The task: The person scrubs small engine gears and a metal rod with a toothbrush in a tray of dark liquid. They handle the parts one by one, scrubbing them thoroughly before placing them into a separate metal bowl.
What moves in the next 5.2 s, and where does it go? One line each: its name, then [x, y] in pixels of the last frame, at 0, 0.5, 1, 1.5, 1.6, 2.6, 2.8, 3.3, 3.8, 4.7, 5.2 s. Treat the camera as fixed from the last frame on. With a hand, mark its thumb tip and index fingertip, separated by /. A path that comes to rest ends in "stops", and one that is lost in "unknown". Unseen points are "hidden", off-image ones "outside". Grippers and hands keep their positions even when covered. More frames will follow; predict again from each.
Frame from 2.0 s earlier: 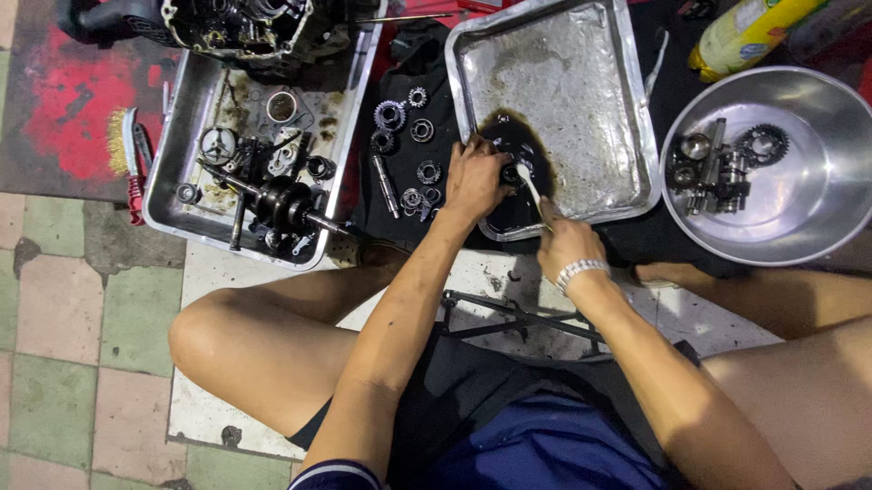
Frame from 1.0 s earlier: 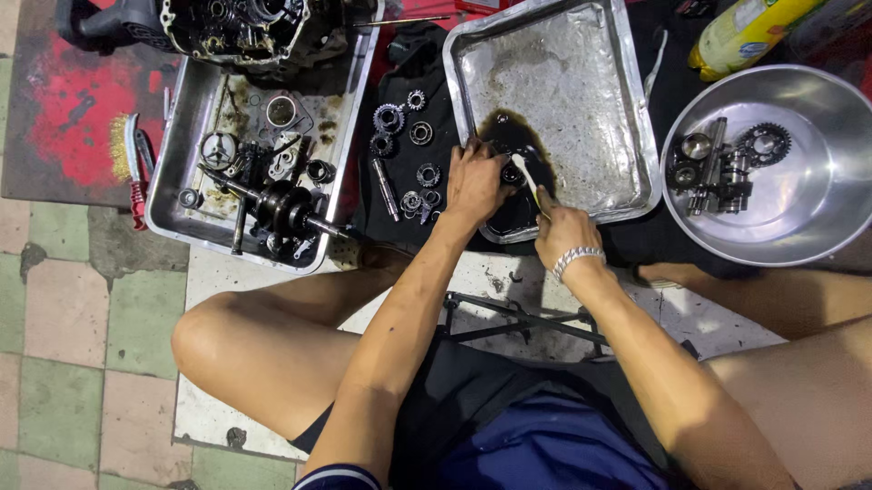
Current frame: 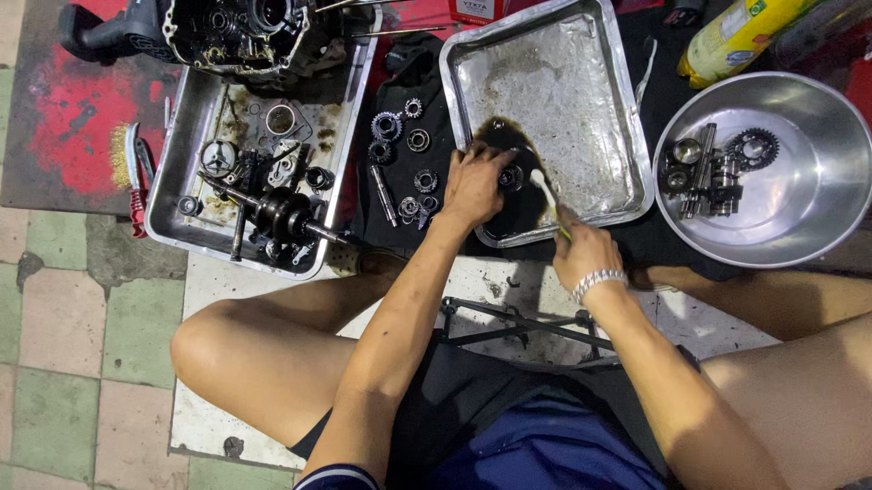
white and green toothbrush: [552, 204] [531, 192] [531, 190] [541, 208] [536, 207] [517, 212] [537, 214] [538, 203] [561, 207] [574, 197] [570, 199]
small toothed steel gear: [510, 178] [507, 177] [510, 174] [510, 175] [509, 176] [511, 180] [511, 176] [509, 180] [512, 173] [512, 160] [503, 176]
left hand: [496, 190]/[514, 151] [508, 196]/[505, 163] [507, 195]/[505, 159] [513, 195]/[500, 165] [515, 195]/[502, 166] [506, 197]/[496, 140] [509, 198]/[498, 145] [510, 197]/[500, 153] [516, 192]/[504, 161] [491, 147]/[520, 154] [508, 191]/[496, 156]
right hand: [562, 240]/[561, 218] [543, 229]/[539, 193] [541, 225]/[537, 191] [551, 241]/[549, 207] [544, 238]/[543, 204] [533, 241]/[524, 208] [550, 243]/[541, 209] [547, 238]/[543, 205] [566, 238]/[565, 207] [574, 218]/[577, 188] [569, 217]/[573, 187]

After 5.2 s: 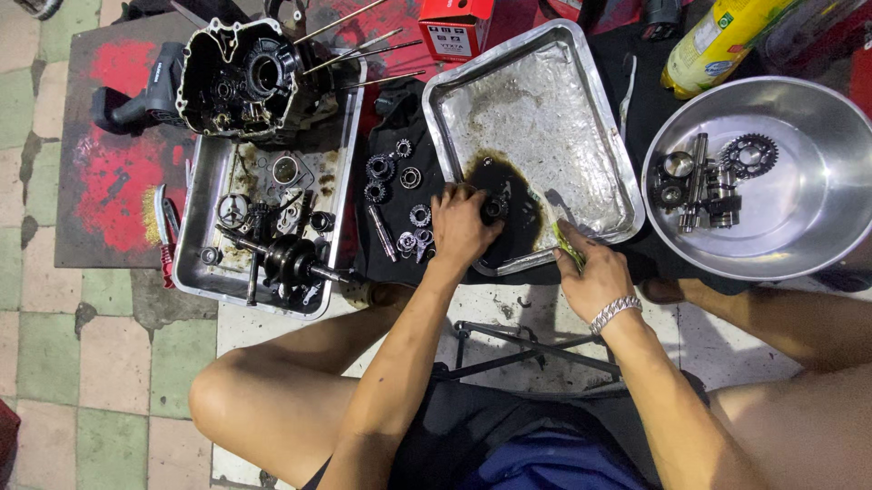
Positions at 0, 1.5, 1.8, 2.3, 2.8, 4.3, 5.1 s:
white and green toothbrush: [559, 233] [566, 227] [562, 226] [564, 242] [524, 233] [517, 231] [531, 226]
small toothed steel gear: [493, 210] [497, 200] [500, 206] [489, 209] [676, 189] [680, 206] [680, 206]
splined metal rod: [381, 233] [381, 233] [381, 233] [381, 233] [381, 233] [381, 233] [417, 222]
left hand: [500, 224]/[485, 191] [506, 221]/[492, 188] [507, 218]/[502, 201] [500, 231]/[477, 202] [651, 202]/[671, 160] [379, 218]/[373, 211] [409, 206]/[407, 213]
right hand: [558, 252]/[561, 220] [567, 249]/[569, 218] [565, 250]/[568, 220] [562, 260]/[563, 231] [531, 265]/[536, 259] [526, 257]/[527, 239] [539, 252]/[543, 233]

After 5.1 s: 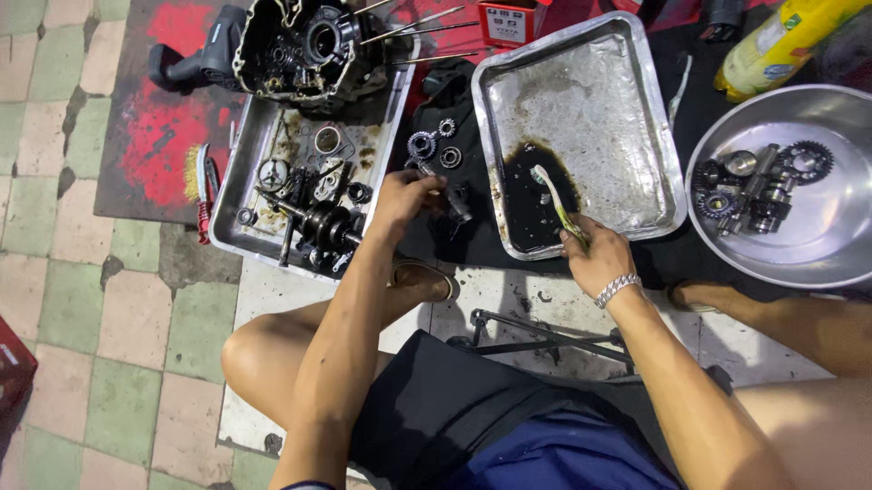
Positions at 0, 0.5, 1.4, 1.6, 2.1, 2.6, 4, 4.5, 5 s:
white and green toothbrush: [560, 207] [582, 217] [566, 225] [563, 225] [547, 235] [553, 230] [540, 235] [537, 236] [555, 233]
splined metal rod: [447, 195] [498, 202] [505, 212] [506, 211] [503, 214] [504, 213] stops
left hand: [441, 179]/[438, 186] [490, 195]/[489, 192] [493, 225]/[488, 214] [496, 224]/[489, 212] [501, 219]/[490, 220] [506, 217]/[496, 217] [510, 220]/[499, 223] stops
right hand: [566, 233]/[571, 216] [581, 241]/[589, 222] [571, 244]/[574, 221] [568, 244]/[570, 222] [559, 265]/[559, 246] [554, 243]/[554, 220] [546, 264]/[543, 240] [546, 265]/[542, 240] [557, 254]/[561, 228]

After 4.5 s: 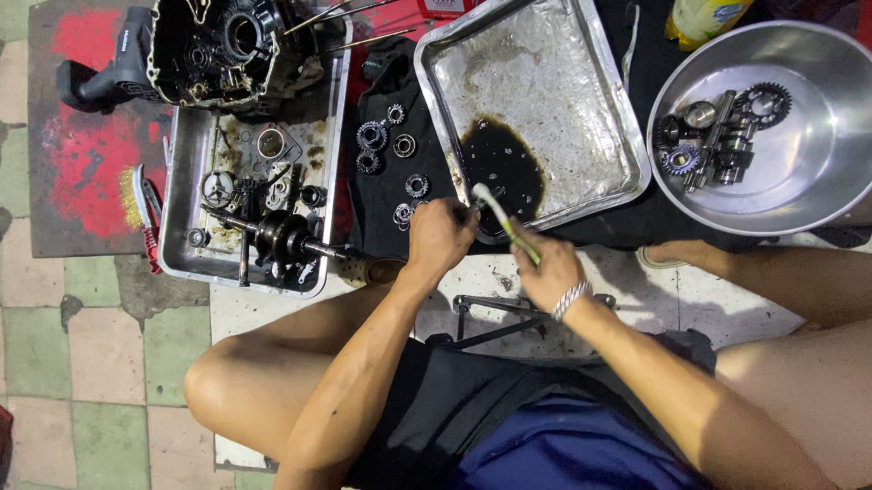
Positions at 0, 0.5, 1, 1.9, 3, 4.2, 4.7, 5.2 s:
white and green toothbrush: [507, 223] [525, 220] [509, 228] [518, 229] [525, 236] [512, 252] [507, 240] [514, 255]
splined metal rod: [471, 210] [475, 208] [472, 212] [474, 214] [475, 216] [495, 221] stops
left hand: [476, 214]/[466, 218] [479, 215]/[469, 216] [477, 217]/[468, 216] [478, 214]/[471, 214] [471, 222]/[461, 229] [509, 250]/[505, 260] [509, 255]/[507, 258] [510, 254]/[509, 254]
right hand: [520, 252]/[513, 225] [529, 242]/[530, 213] [522, 258]/[517, 227] [529, 259]/[531, 230] [534, 258]/[529, 232] [522, 298]/[520, 255] [519, 281]/[514, 238] [529, 301]/[530, 263]

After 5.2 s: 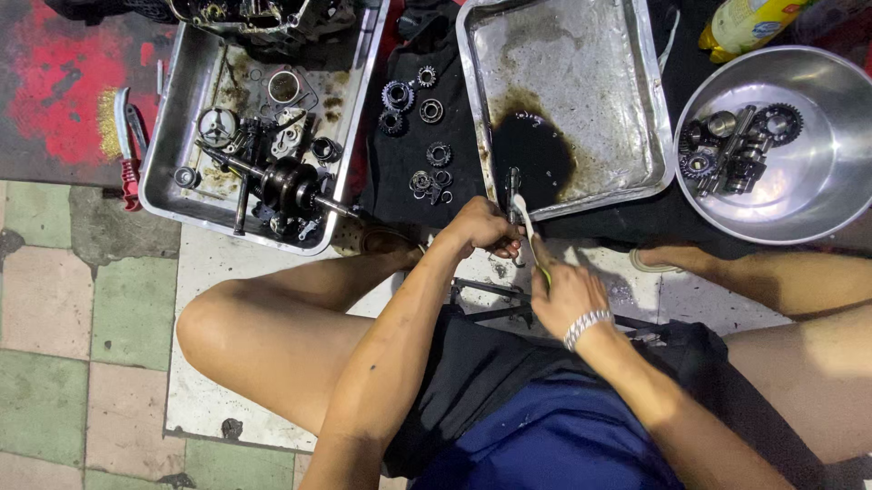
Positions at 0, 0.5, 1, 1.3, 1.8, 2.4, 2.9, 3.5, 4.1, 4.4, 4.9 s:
white and green toothbrush: [530, 233] [533, 222] [533, 221] [534, 212] [529, 235] [530, 213] [531, 215] [533, 204] [530, 237] [538, 193] [546, 203]
right hand: [542, 278]/[542, 242] [538, 261]/[537, 221] [540, 269]/[543, 227] [535, 262]/[540, 211] [538, 285]/[537, 237] [537, 260]/[539, 213] [536, 265]/[538, 217] [536, 260]/[542, 212] [533, 283]/[536, 237] [541, 231]/[541, 191] [550, 239]/[551, 198]

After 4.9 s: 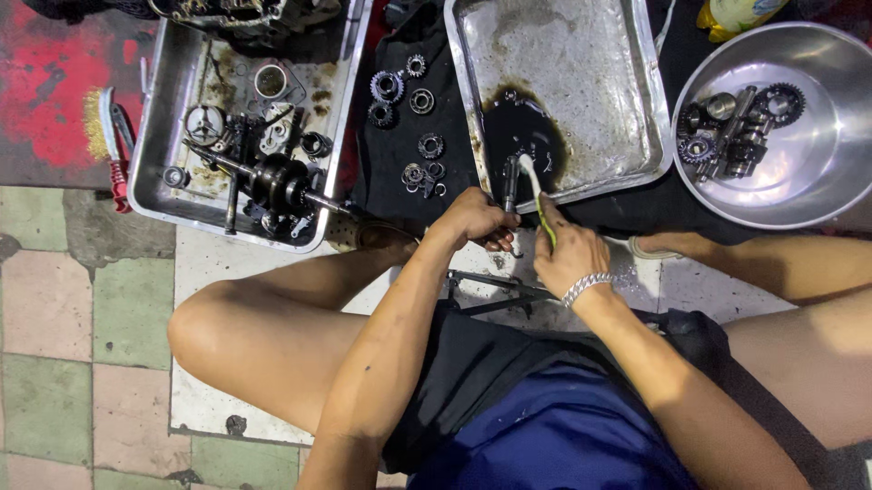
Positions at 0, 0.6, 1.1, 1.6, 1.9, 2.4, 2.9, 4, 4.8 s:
white and green toothbrush: [538, 197] [531, 231] [527, 223] [528, 204] [524, 226] [528, 195] [526, 203] [527, 202] [522, 223]
right hand: [543, 234]/[543, 192] [538, 269]/[537, 226] [543, 273]/[543, 230] [533, 249]/[536, 206] [534, 272]/[533, 227] [530, 238]/[533, 192] [530, 250]/[531, 201] [528, 249]/[536, 235] [532, 269]/[531, 227]

